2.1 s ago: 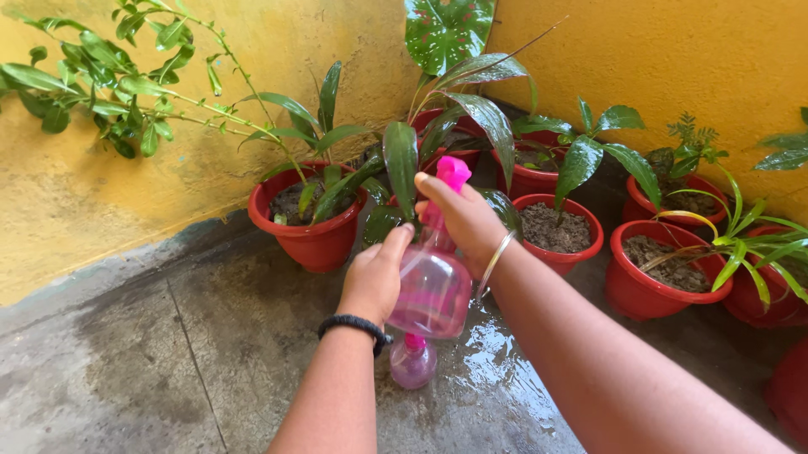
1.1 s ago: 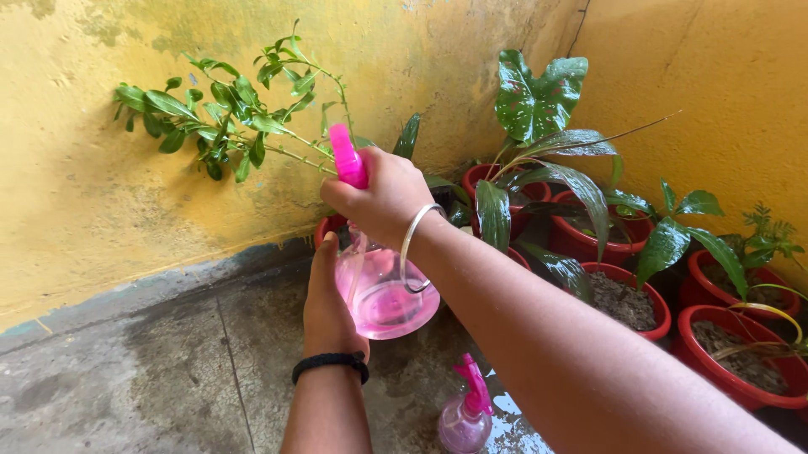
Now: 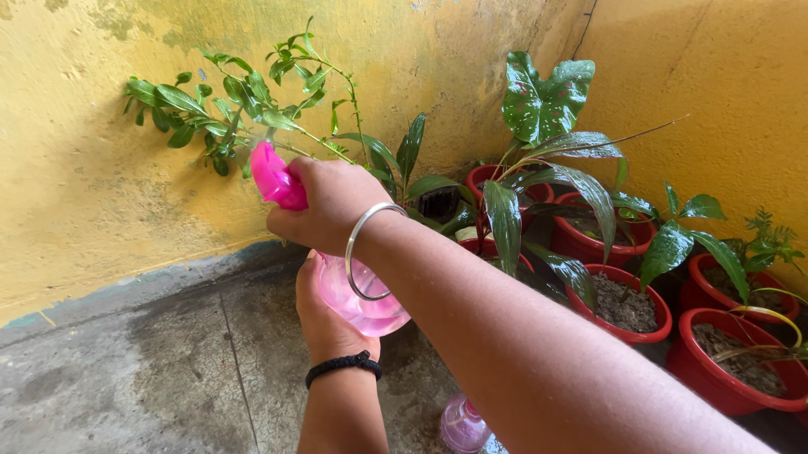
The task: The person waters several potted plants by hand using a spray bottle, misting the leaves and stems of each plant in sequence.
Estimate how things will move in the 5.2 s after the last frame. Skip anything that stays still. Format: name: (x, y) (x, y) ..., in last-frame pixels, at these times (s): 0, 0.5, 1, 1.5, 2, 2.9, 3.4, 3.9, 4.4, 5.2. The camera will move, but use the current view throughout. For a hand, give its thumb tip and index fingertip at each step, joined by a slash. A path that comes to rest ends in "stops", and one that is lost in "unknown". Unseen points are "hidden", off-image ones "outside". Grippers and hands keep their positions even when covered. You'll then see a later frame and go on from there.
large clear pink spray bottle: (345, 265) (350, 268) (367, 272) (383, 271) (358, 275) (347, 276) (364, 273) (415, 267) (446, 274) (449, 276)
left hand: (308, 252)/(332, 229) (313, 253)/(341, 233) (332, 256)/(354, 239) (343, 253)/(365, 237) (325, 257)/(351, 235) (313, 261)/(340, 241) (323, 260)/(347, 241) (369, 250)/(394, 243) (401, 254)/(427, 264) (407, 257)/(430, 262)
right hand: (279, 218)/(297, 194) (282, 223)/(299, 181) (303, 221)/(321, 181) (324, 216)/(345, 185) (284, 232)/(305, 182) (274, 237)/(292, 192) (294, 228)/(311, 177) (376, 205)/(381, 188) (400, 198)/(405, 212) (413, 206)/(416, 206)

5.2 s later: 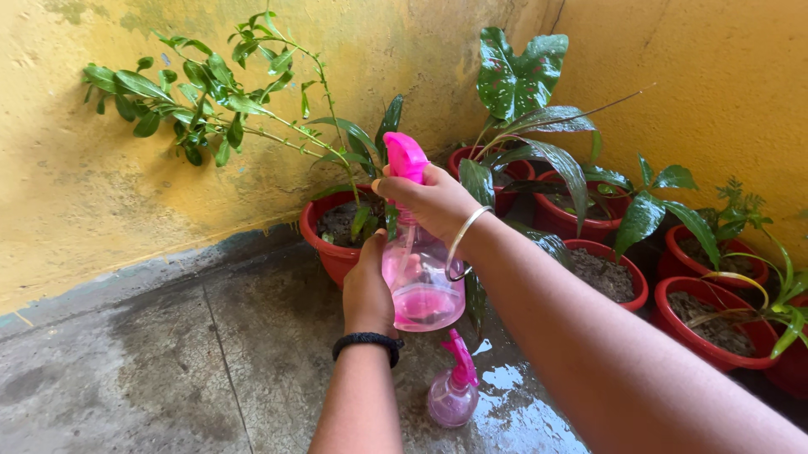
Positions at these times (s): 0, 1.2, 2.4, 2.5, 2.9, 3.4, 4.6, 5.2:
large clear pink spray bottle: (419, 252) (540, 327) (526, 307) (526, 306) (526, 305) (527, 304) (520, 302) (519, 301)
left hand: (377, 235)/(402, 240) (515, 283)/(512, 316) (500, 267)/(497, 302) (499, 268)/(497, 303) (500, 267)/(502, 297) (500, 265)/(508, 290) (491, 266)/(489, 298) (491, 265)/(493, 297)
right hand: (379, 183)/(384, 184) (540, 247)/(536, 254) (536, 216)/(526, 225) (535, 216)/(525, 222) (537, 216)/(526, 221) (535, 215)/(524, 223) (529, 215)/(511, 223) (525, 217)/(514, 220)

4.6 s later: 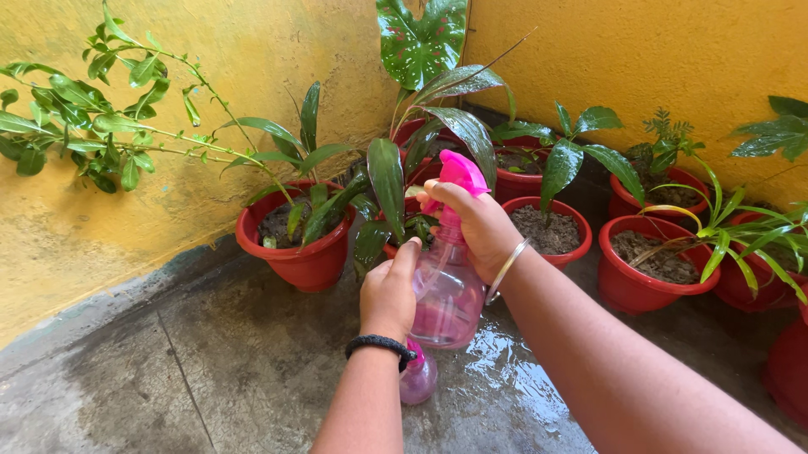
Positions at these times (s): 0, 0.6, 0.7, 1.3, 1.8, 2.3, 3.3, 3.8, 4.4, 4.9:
large clear pink spray bottle: (447, 271) (447, 270) (448, 271) (458, 277) (475, 280) (481, 282) (537, 275) (595, 290) (580, 279) (578, 273)
left hand: (413, 240)/(422, 272) (413, 240)/(426, 270) (414, 240)/(427, 269) (427, 244)/(441, 269) (443, 247)/(460, 265) (447, 249)/(466, 270) (504, 239)/(519, 263) (571, 241)/(581, 278) (559, 233)/(542, 274) (556, 226)/(541, 267)
right hand: (437, 182)/(425, 193) (434, 184)/(428, 189) (434, 182)/(423, 192) (448, 193)/(446, 203) (462, 194)/(457, 204) (465, 200)/(460, 210) (527, 192)/(527, 205) (605, 205)/(597, 217) (597, 187)/(589, 202) (599, 182)/(590, 193)

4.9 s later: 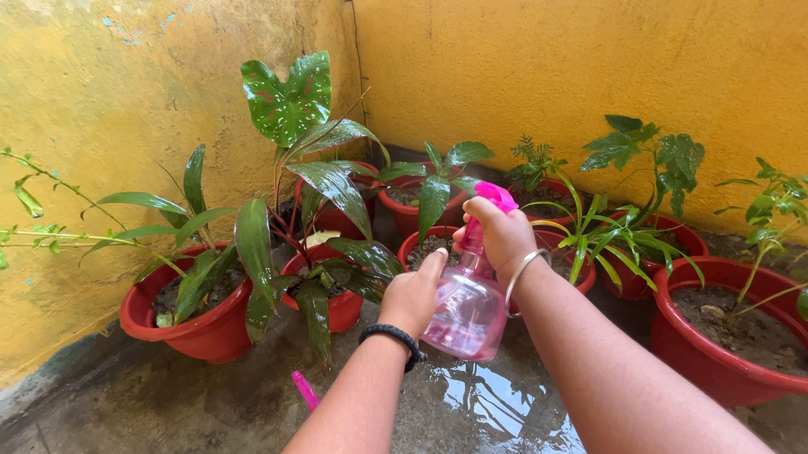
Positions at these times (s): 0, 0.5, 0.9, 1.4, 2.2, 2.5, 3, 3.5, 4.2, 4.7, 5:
large clear pink spray bottle: (470, 290) (496, 292) (562, 300) (627, 310) (638, 307) (638, 303) (694, 301) (762, 306) (752, 306) (725, 299) (688, 287)
left hand: (440, 250)/(442, 290) (469, 247)/(474, 284) (536, 257)/(542, 282) (637, 270)/(600, 297) (643, 277)/(609, 302) (652, 273)/(616, 290) (714, 277)/(646, 272) (787, 273)/(709, 264) (773, 271)/(705, 270) (736, 271)/(680, 275) (695, 260)/(646, 267)
right hand: (471, 204)/(469, 214) (503, 201)/(497, 212) (576, 210)/(575, 227) (648, 228)/(640, 246) (672, 217)/(653, 238) (676, 215)/(661, 237) (769, 230)/(739, 245) outside outside (807, 216)/(782, 236) (749, 206)/(731, 220)

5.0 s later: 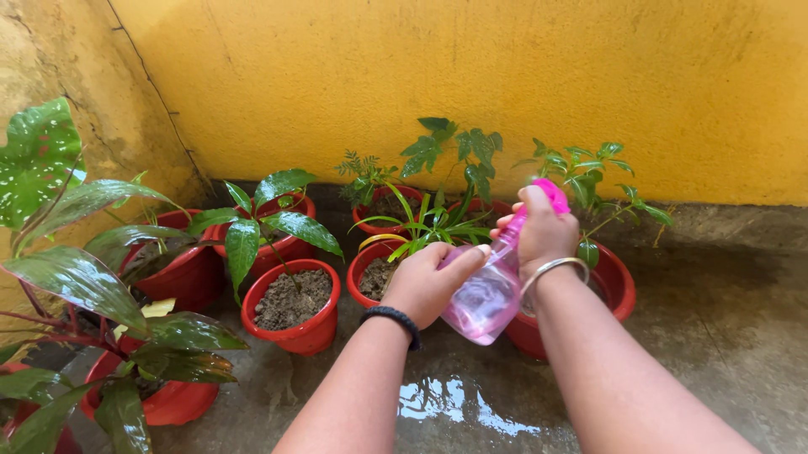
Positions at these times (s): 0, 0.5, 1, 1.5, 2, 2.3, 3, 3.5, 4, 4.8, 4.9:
large clear pink spray bottle: (495, 275) (452, 246) (453, 236) (457, 230) (475, 232) (480, 241) (398, 261) (384, 266) (389, 261) (394, 255) (394, 252)
left hand: (482, 254)/(461, 264) (458, 262)/(424, 235) (458, 252)/(427, 224) (463, 250)/(434, 216) (479, 242)/(451, 218) (487, 248)/(458, 229) (405, 280)/(375, 254) (386, 279)/(359, 263) (386, 269)/(366, 261) (386, 250)/(384, 254) (389, 250)/(384, 252)
right hand: (526, 189)/(518, 203) (475, 162)/(470, 179) (479, 151)/(476, 165) (487, 151)/(483, 166) (515, 154)/(508, 171) (514, 162)/(508, 181) (415, 176)/(412, 192) (396, 177)/(398, 196) (394, 177)/(400, 194) (398, 185)/(402, 205) (396, 177)/(399, 196)

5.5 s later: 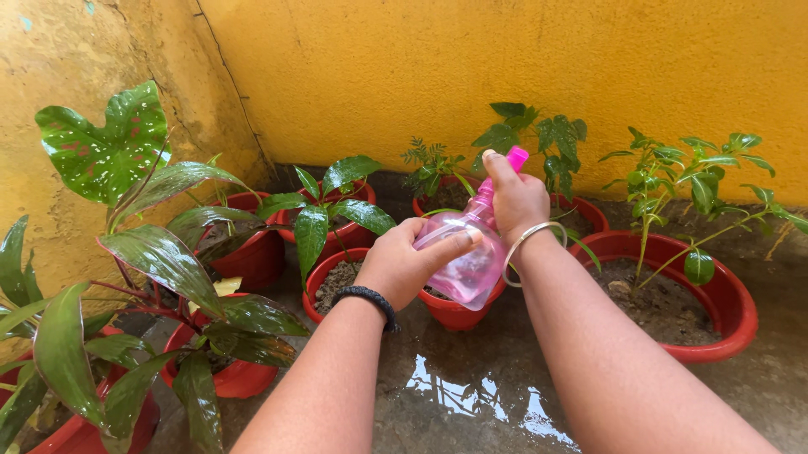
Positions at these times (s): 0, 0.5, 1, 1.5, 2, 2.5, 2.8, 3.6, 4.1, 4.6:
large clear pink spray bottle: (471, 242) (471, 242) (477, 250) (514, 287) (518, 286) (480, 291) (444, 288) (344, 285) (346, 279) (382, 257)
left hand: (470, 240)/(451, 234) (471, 241)/(447, 234) (480, 248)/(456, 244) (528, 278)/(489, 278) (533, 284)/(489, 276) (492, 295)/(443, 289) (447, 296)/(403, 279) (338, 298)/(315, 288) (337, 286)/(334, 271) (381, 267)/(359, 244)
right hand: (489, 150)/(487, 184) (491, 150)/(485, 179) (495, 160)/(492, 170) (536, 205)/(535, 235) (541, 207)/(541, 239) (497, 200)/(490, 218) (452, 191)/(450, 216) (339, 196)/(343, 222) (342, 192)/(343, 210) (400, 169)/(394, 189)

